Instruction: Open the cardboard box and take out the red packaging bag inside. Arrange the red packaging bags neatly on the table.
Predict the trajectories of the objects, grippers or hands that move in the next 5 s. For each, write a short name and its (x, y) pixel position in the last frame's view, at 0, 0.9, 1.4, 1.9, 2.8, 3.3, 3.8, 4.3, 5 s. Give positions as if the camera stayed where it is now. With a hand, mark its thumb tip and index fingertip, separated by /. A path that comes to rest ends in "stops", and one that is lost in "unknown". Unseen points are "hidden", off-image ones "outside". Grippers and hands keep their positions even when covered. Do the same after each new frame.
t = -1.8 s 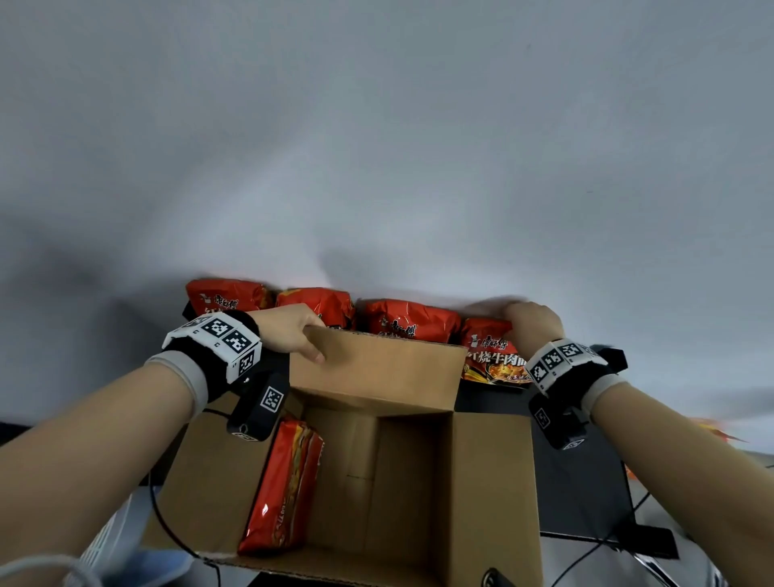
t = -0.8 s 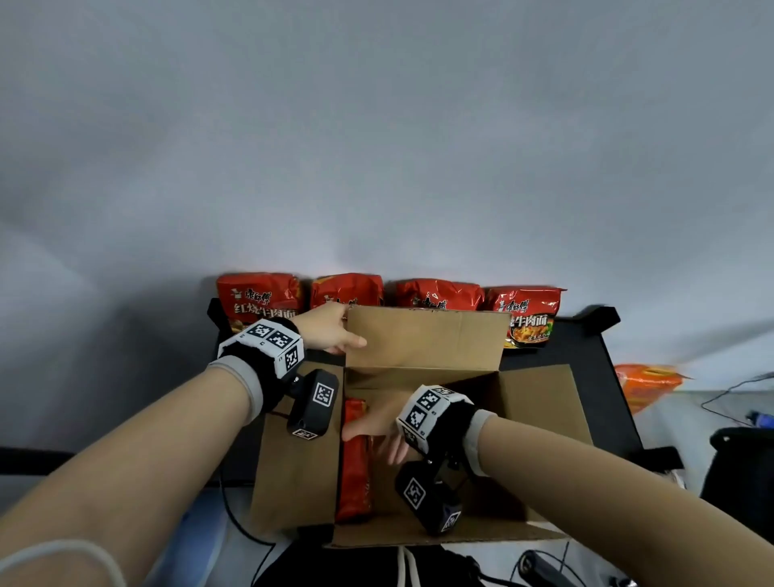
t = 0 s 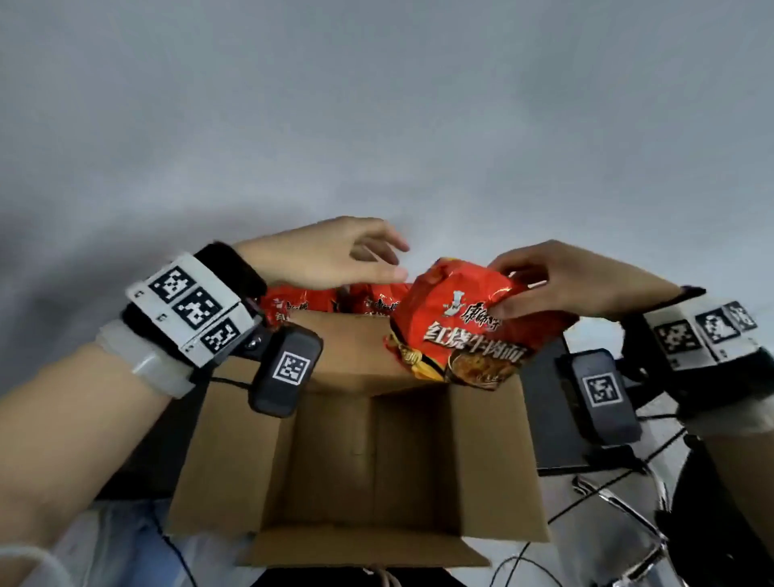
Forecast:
brown cardboard box: (366, 448) (402, 452) (417, 445) (421, 440) (402, 432) (393, 435) (390, 431) (394, 433) (392, 438)
red instant noodle packet: (472, 324) (572, 316) (548, 315) stops
left hand: (404, 279)/(404, 253) (428, 331)/(430, 301) (440, 328)/(452, 312) (448, 323)/(456, 303) (292, 388)/(272, 411) (339, 385)/(334, 407) (345, 435)/(337, 405) (310, 401)/(315, 356) (346, 434)/(337, 427)
right hand: (484, 316)/(470, 296) (592, 319)/(585, 297) (569, 318)/(563, 295) (571, 326)/(589, 317) (511, 387)/(514, 395) (441, 409)/(445, 425) (473, 514)/(439, 457) (442, 460)/(449, 421) (432, 440)/(467, 409)

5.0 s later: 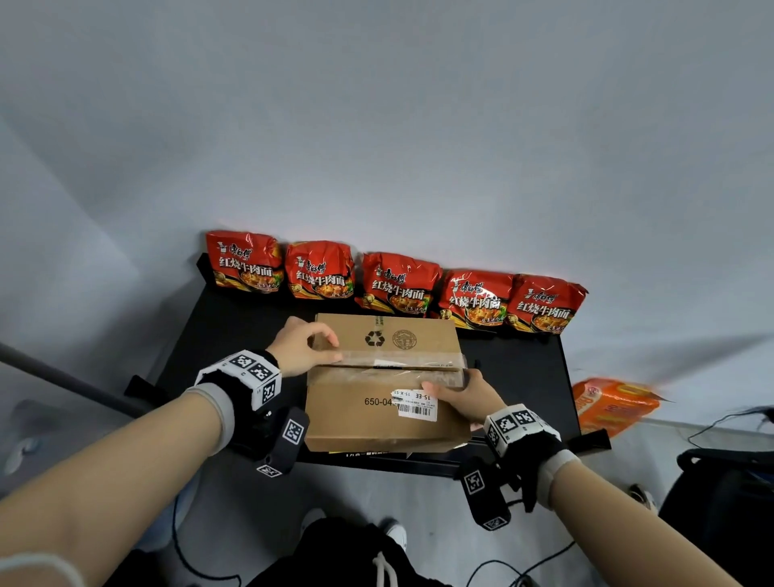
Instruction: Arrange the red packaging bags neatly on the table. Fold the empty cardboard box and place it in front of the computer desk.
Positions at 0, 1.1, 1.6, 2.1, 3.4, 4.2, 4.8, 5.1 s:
brown cardboard box: (386, 382) (378, 374) (378, 373) (378, 373) outside hidden hidden hidden
thin black pen-like tool: (478, 364) (465, 392) (498, 391) (484, 373) hidden hidden hidden hidden
left hand: (346, 362)/(339, 356) (332, 337)/(322, 352) (331, 338)/(320, 354) (330, 338)/(321, 353) outside unknown
right hand: (419, 383)/(457, 373) (470, 409)/(476, 416) (484, 412)/(509, 409) (476, 392)/(471, 396) (115, 564)/(128, 578) unknown

